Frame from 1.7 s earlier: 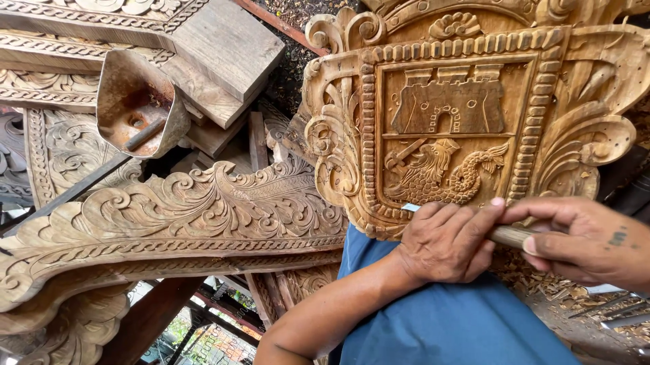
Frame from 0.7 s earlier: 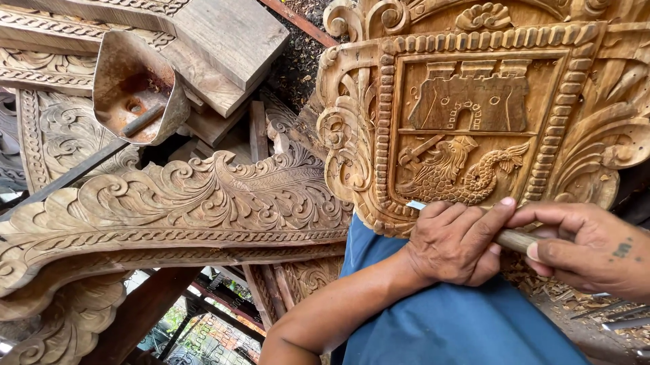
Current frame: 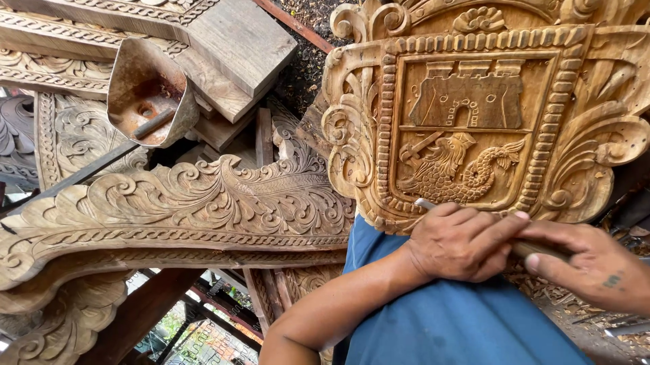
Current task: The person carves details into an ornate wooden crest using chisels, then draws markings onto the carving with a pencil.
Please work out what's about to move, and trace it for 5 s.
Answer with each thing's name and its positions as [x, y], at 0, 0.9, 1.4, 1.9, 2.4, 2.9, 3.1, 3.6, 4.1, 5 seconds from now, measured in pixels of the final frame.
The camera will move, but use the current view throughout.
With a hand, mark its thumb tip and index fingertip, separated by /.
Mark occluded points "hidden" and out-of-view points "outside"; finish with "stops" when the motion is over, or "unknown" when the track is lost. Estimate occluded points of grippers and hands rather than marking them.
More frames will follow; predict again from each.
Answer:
wooden-handled flat chisel: [521, 248] [525, 242] [530, 245] [527, 241] [522, 240] [530, 246] [527, 243] [541, 250] [535, 255] [487, 269]
left hand: [503, 243]/[520, 209] [513, 246]/[522, 202] [515, 246]/[522, 203] [511, 242]/[519, 200] [509, 241]/[517, 201] [519, 251]/[528, 208] [512, 246]/[519, 203] [509, 251]/[540, 220] [510, 263]/[537, 232] [464, 273]/[503, 254]
right hand: [529, 263]/[512, 239] [539, 256]/[517, 230] [543, 257]/[520, 230] [539, 253]/[515, 227] [536, 251]/[511, 224] [550, 260]/[527, 235] [543, 255]/[524, 230] [552, 260]/[534, 230] [547, 267]/[533, 235] [491, 276]/[498, 251]

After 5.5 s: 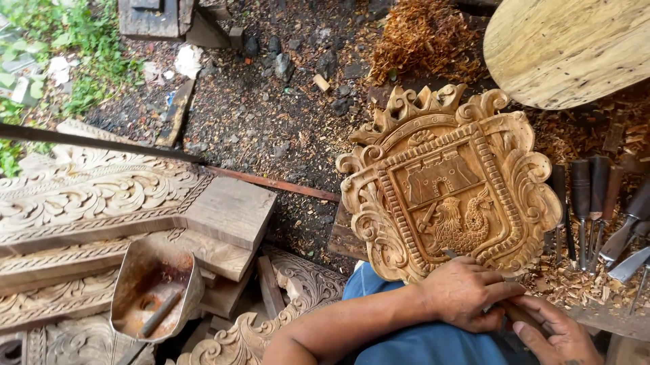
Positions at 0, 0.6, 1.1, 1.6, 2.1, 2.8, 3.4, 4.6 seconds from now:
wooden-handled flat chisel: [513, 311] [513, 323] [510, 311] [517, 304] [522, 306] [534, 309] [556, 311] [542, 280]
left hand: [497, 318]/[520, 288] [495, 324]/[523, 297] [500, 314]/[526, 287] [518, 313]/[529, 282] [518, 316]/[531, 284] [525, 315]/[538, 288] [538, 313]/[554, 291] [527, 290]/[527, 267]
right hand: [521, 323]/[517, 299] [512, 338]/[508, 310] [505, 321]/[498, 296] [518, 311]/[503, 292] [524, 311]/[520, 294] [538, 317]/[533, 300] [601, 321]/[557, 303] [605, 269]/[558, 253]

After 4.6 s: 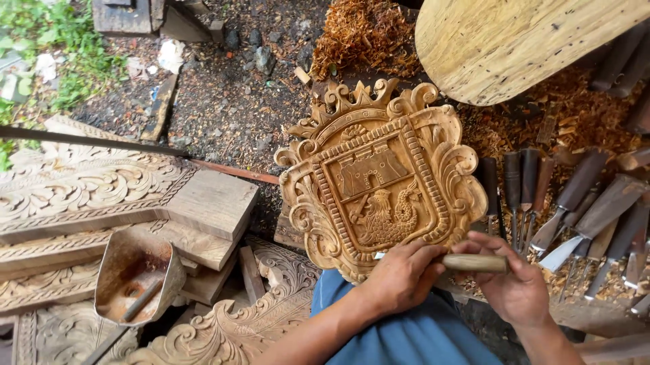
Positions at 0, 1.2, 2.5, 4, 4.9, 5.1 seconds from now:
wooden-handled flat chisel: [457, 262] [330, 182] [349, 200] [498, 243] [460, 297] [450, 298]
left hand: [440, 271]/[444, 249] [321, 194]/[310, 175] [331, 193]/[318, 172] [482, 225]/[489, 216] [445, 305]/[443, 282] [436, 308]/[434, 287]
right hand: [514, 251]/[476, 236] [350, 190]/[320, 175] [370, 202]/[342, 199] [498, 264]/[503, 236] [480, 291]/[483, 276] [468, 296]/[476, 276]

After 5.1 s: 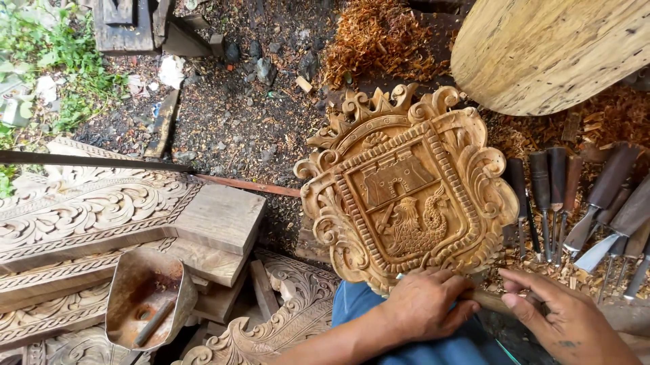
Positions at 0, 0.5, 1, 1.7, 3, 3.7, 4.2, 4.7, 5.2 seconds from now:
wooden-handled flat chisel: [485, 300] [487, 274] [509, 154] [499, 151] [501, 152] [502, 152] [497, 156] [498, 153] [489, 157]
left hand: [475, 310]/[469, 290] [466, 288]/[472, 262] [316, 152]/[301, 135] [319, 147]/[310, 132] stops
right hand: [503, 297]/[507, 275] [519, 284]/[508, 257] [544, 141]/[563, 133] [527, 135]/[555, 133] [526, 137]/[551, 136] [529, 143]/[547, 138] [523, 143]/[540, 141] [524, 140]/[532, 140] [512, 142]/[528, 140]

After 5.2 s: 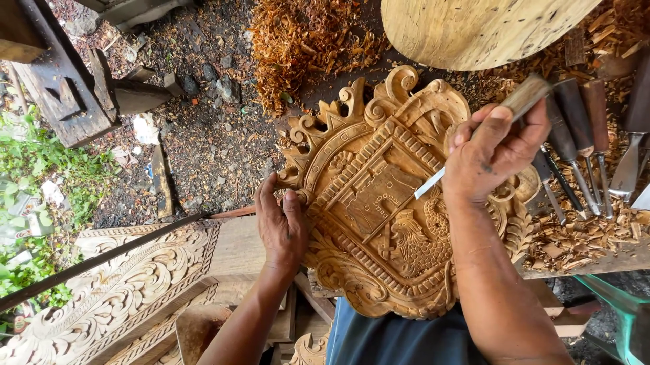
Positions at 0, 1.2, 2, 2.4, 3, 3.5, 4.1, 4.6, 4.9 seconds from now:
wooden-handled flat chisel: [481, 130] [473, 135] [468, 147] [460, 153] [451, 158] [438, 164] [432, 171] [426, 171] [420, 172]
ornate carved wooden crest: [400, 198] [397, 198] [393, 197] [392, 198] [390, 199] [393, 194] [386, 194] [381, 189] [382, 188]
right hand: [503, 105]/[523, 90] [468, 138]/[487, 124] [465, 150]/[486, 134] [454, 155]/[473, 139] [444, 160]/[465, 144] [432, 167]/[450, 151] [424, 174]/[447, 155] [419, 174]/[443, 154] [412, 178]/[435, 159]

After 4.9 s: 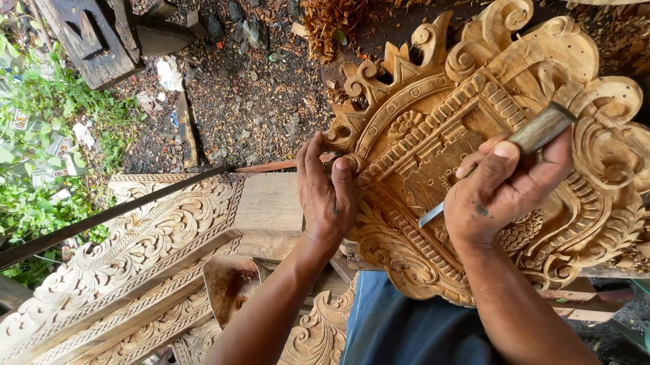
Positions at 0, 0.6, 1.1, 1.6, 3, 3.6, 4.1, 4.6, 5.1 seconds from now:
wooden-handled flat chisel: [525, 139] [636, 240] outside outside outside outside outside outside hidden
ornate carved wooden crest: [472, 158] [483, 172] [464, 189] [468, 178] [468, 178] [468, 178] [468, 178] [468, 178] [447, 147]
left hand: [340, 160]/[318, 133] [333, 157]/[318, 132] [410, 276]/[410, 259] [467, 260]/[437, 234] [555, 295]/[560, 279] [537, 305]/[547, 293] [550, 310]/[560, 297] [528, 290]/[535, 278] [315, 190]/[304, 173]
right hand: [512, 147]/[550, 122] outside/[631, 224] outside outside outside outside outside outside [647, 143]/outside

